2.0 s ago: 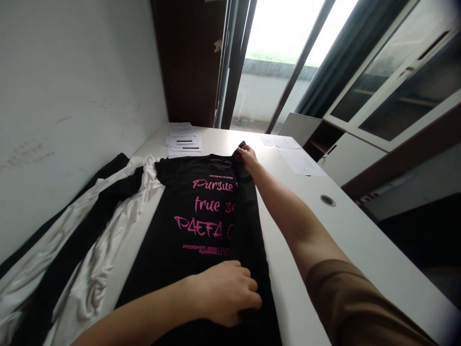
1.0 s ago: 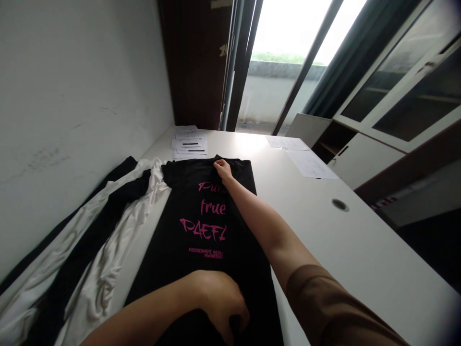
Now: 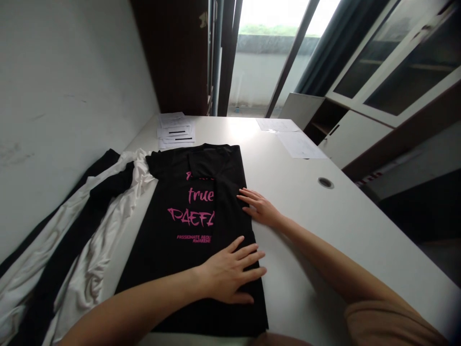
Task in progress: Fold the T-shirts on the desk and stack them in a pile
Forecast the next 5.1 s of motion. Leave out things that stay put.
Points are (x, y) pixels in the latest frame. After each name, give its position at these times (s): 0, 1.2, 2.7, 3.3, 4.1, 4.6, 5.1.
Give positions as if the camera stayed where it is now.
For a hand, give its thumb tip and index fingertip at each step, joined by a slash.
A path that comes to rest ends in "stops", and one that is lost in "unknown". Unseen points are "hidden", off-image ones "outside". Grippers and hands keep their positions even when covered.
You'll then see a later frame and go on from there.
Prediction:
right hand: (243, 208)/(235, 196) (234, 180)/(231, 170) (233, 161)/(234, 154) (237, 169)/(236, 163) (242, 222)/(237, 207) (242, 236)/(237, 220) (246, 224)/(243, 208)

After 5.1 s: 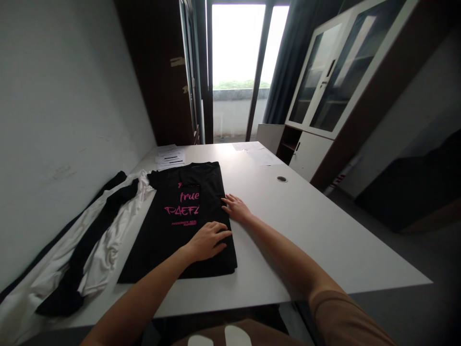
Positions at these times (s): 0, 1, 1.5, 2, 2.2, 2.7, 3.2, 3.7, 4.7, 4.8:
left hand: (225, 244)/(232, 233) (205, 222)/(205, 209) (209, 227)/(211, 213) (203, 221)/(202, 208) (198, 218)/(196, 207) (206, 231)/(209, 217) (202, 221)/(197, 227) (208, 227)/(206, 228) (210, 229)/(210, 231) (211, 229)/(211, 231)

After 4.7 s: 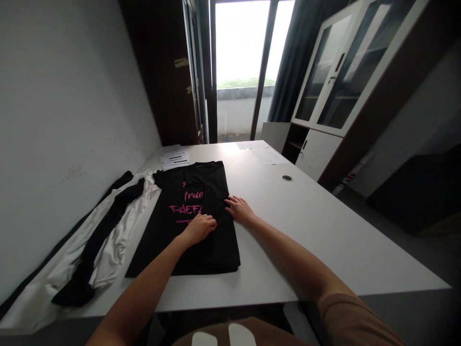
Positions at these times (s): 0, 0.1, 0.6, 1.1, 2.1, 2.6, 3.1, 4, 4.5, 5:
left hand: (214, 227)/(214, 230) (214, 227)/(214, 230) (235, 268)/(233, 256) (235, 258)/(233, 257) (205, 219)/(209, 212) stops

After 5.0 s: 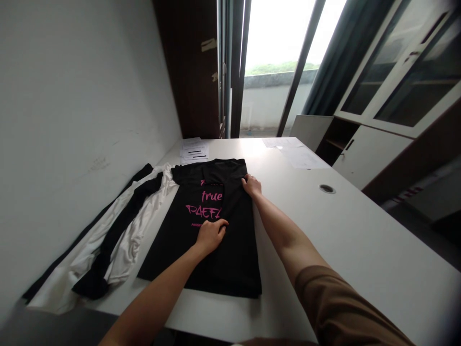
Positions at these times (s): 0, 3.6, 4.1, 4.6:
left hand: (225, 227)/(228, 224) (179, 166)/(177, 166) unknown
right hand: (244, 179)/(246, 179) (228, 214)/(225, 203) stops

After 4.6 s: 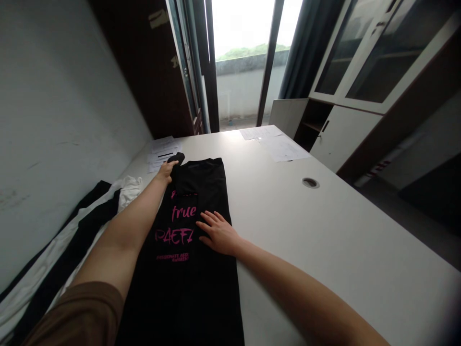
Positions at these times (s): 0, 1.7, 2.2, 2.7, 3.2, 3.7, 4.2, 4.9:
black T-shirt with pink lettering: (183, 235) (200, 232) (204, 230) (206, 230) (205, 231) (200, 232) (205, 231) (205, 229)
left hand: (180, 159)/(177, 158) (168, 287)/(170, 276) (182, 306)/(191, 282) (197, 328)/(212, 303) (210, 334)/(216, 326) outside/(211, 337) outside/(207, 335) (198, 344)/(211, 331)
right hand: (200, 239)/(196, 223) (209, 174)/(208, 171) (208, 160)/(206, 152) (220, 171)/(217, 166) (218, 172)/(215, 168) (169, 169)/(165, 164) (219, 172)/(215, 166) (217, 169)/(218, 165)

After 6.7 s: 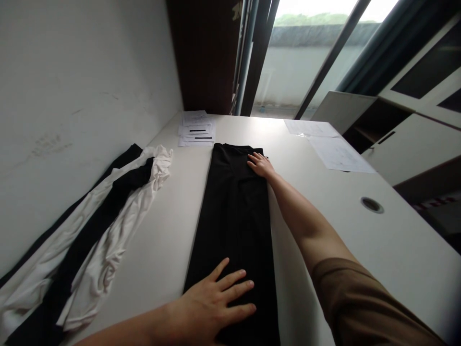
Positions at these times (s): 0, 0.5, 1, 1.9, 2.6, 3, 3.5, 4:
left hand: outside/(256, 310) outside/(257, 321) outside/(258, 324) outside/(258, 324) outside/(258, 324) outside/(256, 322) stops
right hand: (248, 162)/(249, 155) (258, 171)/(256, 165) (245, 178)/(246, 167) (251, 168)/(253, 156) (250, 172)/(247, 160) (252, 150)/(253, 158) (249, 153)/(250, 150) (247, 159)/(245, 154)

